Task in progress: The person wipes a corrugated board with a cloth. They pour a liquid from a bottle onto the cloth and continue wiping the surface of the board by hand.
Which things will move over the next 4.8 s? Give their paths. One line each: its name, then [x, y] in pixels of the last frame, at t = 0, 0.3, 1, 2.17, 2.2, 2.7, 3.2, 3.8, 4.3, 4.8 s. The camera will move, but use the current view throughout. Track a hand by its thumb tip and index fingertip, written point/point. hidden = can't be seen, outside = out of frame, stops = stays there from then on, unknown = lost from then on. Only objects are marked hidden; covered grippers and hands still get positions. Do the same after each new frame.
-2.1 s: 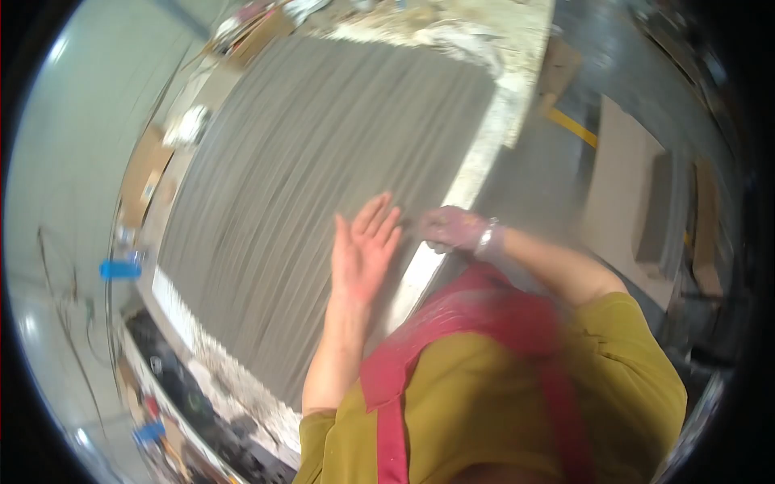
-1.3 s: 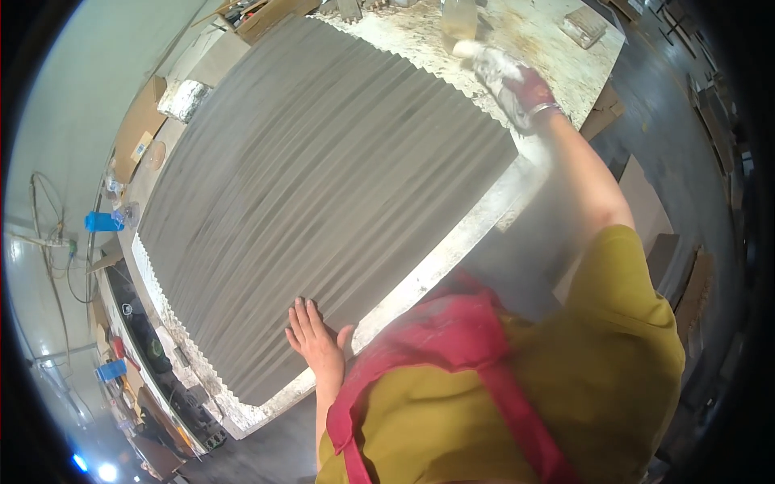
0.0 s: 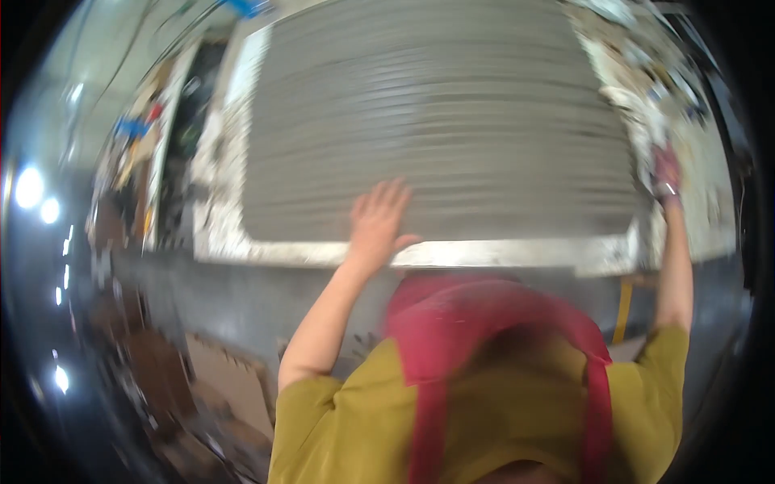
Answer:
white cloth rag: [644, 127] [379, 139] [336, 202] [217, 227] [219, 210] [229, 157] [264, 136] [253, 106] [311, 85] [403, 91]
left hand: [418, 240]/[406, 191] [428, 162]/[418, 142] [365, 209]/[357, 203] [249, 215]/[245, 220] [234, 216]/[229, 220] [235, 180]/[227, 176] [258, 166]/[251, 151] [241, 128]/[240, 124] [298, 106]/[292, 88] [318, 115]/[312, 96]
right hand: [654, 153]/[660, 141] [460, 201]/[461, 155] [424, 250]/[379, 221] [442, 239]/[411, 201] [439, 242]/[406, 205] [454, 247]/[427, 210] [527, 116]/[529, 89] [525, 126]/[531, 99] [528, 125]/[533, 98] [534, 116]/[537, 94]

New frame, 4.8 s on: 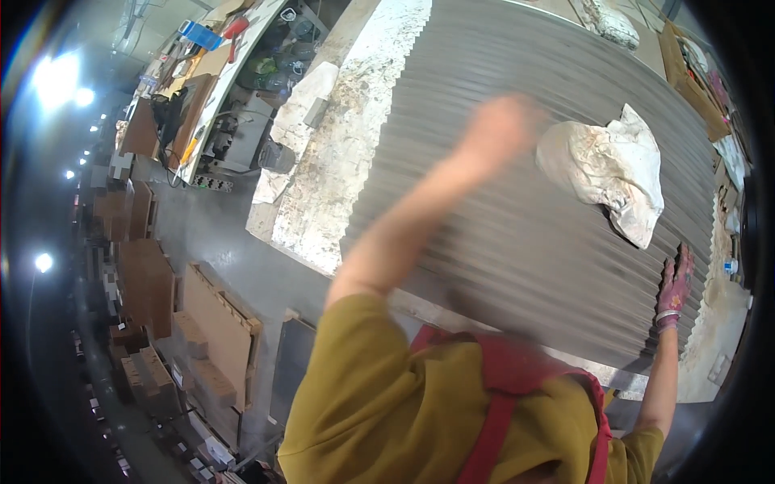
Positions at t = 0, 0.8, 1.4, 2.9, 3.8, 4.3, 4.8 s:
white cloth rag: [608, 167] [608, 167] [608, 167] [611, 167] [561, 85] [657, 102] outside
small grey sanding block: [316, 113] [417, 186] [348, 162] [321, 122] stops
left hand: [536, 144]/[541, 117] [411, 200]/[413, 179] [350, 170]/[344, 155] [621, 216]/[632, 178] [564, 102]/[567, 86] [661, 115]/[658, 101] outside
right hand: [673, 261]/[684, 244] [673, 261]/[683, 245] [671, 255]/[683, 239] [668, 264]/[682, 246] [674, 244]/[687, 229] stops

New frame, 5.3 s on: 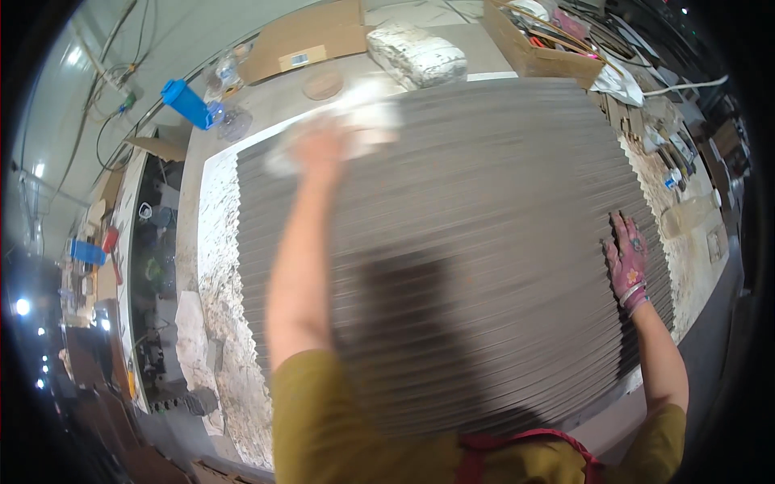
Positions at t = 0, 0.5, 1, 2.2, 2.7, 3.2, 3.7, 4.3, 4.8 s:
white cloth rag: [345, 123] [408, 109] [277, 160] [624, 134] [622, 145] [653, 177] stops
small grey sanding block: [214, 356] [214, 356] [214, 356] [214, 356] [214, 356] [209, 338] [555, 326] [630, 145] [586, 147]
left hand: [337, 142]/[334, 125] [406, 125]/[395, 107] [275, 185]/[261, 163] [345, 297]/[325, 268] [285, 304]/[269, 286] [214, 339]/[202, 329] [501, 318]/[504, 271] [407, 216]/[391, 189] [401, 217]/[380, 189]
right hand: [607, 242]/[613, 213] [603, 240]/[610, 211] [593, 245]/[607, 213] [627, 138]/[633, 137] [641, 170]/[637, 153] [609, 275]/[600, 255] [581, 312]/[550, 315] [625, 154]/[626, 145] [603, 155]/[601, 137]

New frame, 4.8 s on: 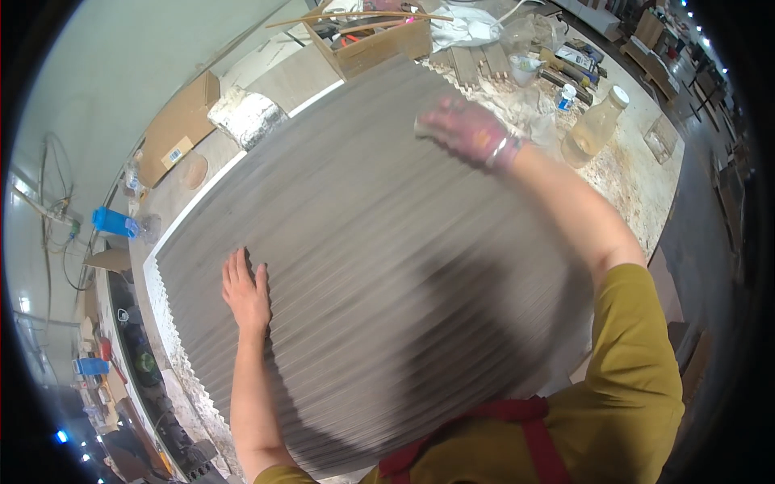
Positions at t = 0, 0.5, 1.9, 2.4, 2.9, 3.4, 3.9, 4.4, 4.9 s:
grey corrugated board of slats: [369, 248] [369, 248] [369, 248] [369, 248] [369, 248] [369, 248] [385, 239] [408, 264] [388, 259]
small grey sanding block: [424, 126] [344, 195] [596, 251] [340, 379] [169, 400] hidden hidden hidden hidden
left hand: [261, 267]/[241, 250] [261, 267]/[243, 251] [271, 267]/[257, 247] [455, 416]/[468, 404] [184, 394]/[170, 388] [176, 286]/[164, 277] [252, 155]/[242, 158] [281, 211]/[269, 217] [255, 235]/[241, 223]
right hand: [447, 124]/[440, 106] [362, 203]/[350, 184] [599, 274]/[598, 245] [475, 413]/[473, 382] [492, 393]/[482, 372] [480, 425]/[492, 415] [459, 421]/[482, 407] [451, 433]/[470, 423] [566, 219]/[558, 186]

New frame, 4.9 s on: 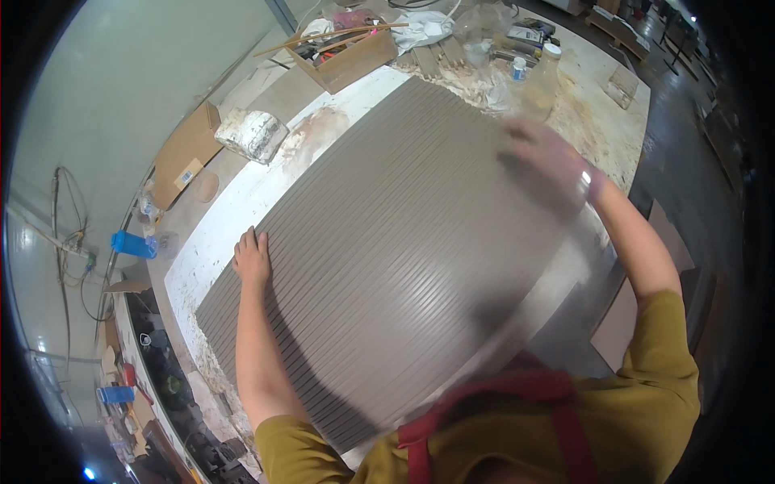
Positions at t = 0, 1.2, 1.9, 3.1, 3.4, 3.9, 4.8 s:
white cloth rag: [482, 87] [444, 79] [402, 128] [576, 176] [603, 221] [493, 272] [306, 422]
right hand: [512, 153]/[502, 133] [464, 78]/[465, 75] [432, 147]/[420, 138] [572, 204]/[568, 191] [625, 185]/[611, 175] [529, 210]/[518, 183] [522, 210]/[514, 186]

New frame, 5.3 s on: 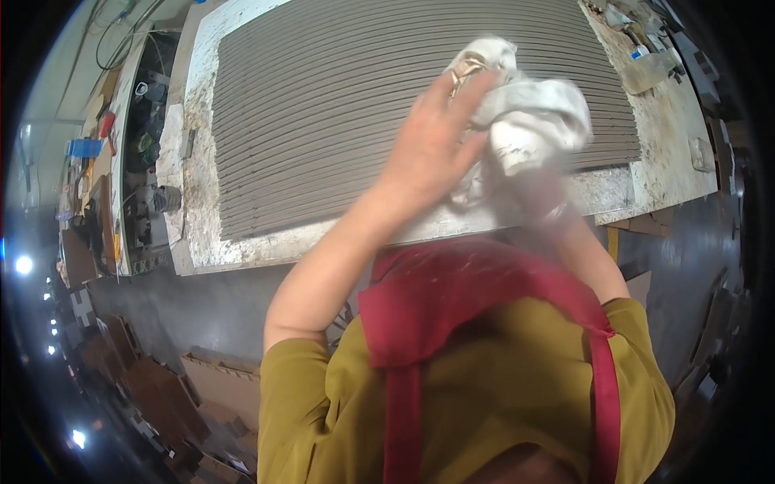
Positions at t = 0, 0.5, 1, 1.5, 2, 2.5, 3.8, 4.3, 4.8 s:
white cloth rag: [521, 119] [653, 206] [633, 256] [669, 230] [655, 176] [700, 100] [706, 113] [707, 157] [677, 143]
grey corrugated board of slats: [406, 103] [414, 126] [415, 123] [415, 102] [391, 74] stops
left hand: [484, 142]/[479, 77] [382, 233]/[393, 208] [379, 237]/[391, 217] [364, 213]/[359, 164] [599, 144]/[601, 126] [715, 113]/[720, 109] unknown
right hand: [513, 123]/[514, 88] [671, 210]/[674, 203] [658, 264]/[657, 257] [696, 251]/[693, 230] [685, 212]/[684, 182] [723, 214]/[725, 188] [710, 174]/[708, 159] unknown

